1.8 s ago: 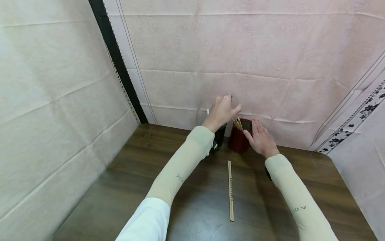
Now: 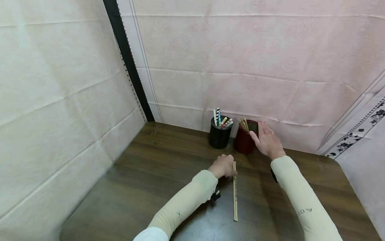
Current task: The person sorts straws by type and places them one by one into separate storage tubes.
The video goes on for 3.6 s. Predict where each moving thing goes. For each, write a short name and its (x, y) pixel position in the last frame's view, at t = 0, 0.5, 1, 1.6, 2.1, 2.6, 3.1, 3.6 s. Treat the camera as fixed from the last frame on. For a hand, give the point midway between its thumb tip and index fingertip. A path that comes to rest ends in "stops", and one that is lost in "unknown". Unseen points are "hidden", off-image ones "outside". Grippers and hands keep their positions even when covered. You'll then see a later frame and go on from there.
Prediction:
straw in tan paper wrapper: (235, 191) (236, 191) (232, 188) (229, 181) (227, 165) (228, 139) (235, 107) (243, 89)
left hand: (232, 173) (234, 176) (232, 175) (229, 168) (227, 153) (229, 128) (234, 97) (241, 85)

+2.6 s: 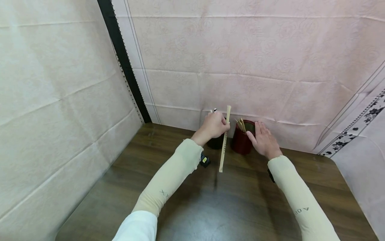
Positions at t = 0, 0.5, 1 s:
straw in tan paper wrapper: (225, 139) (231, 108) (238, 90)
left hand: (225, 128) (231, 97) (237, 86)

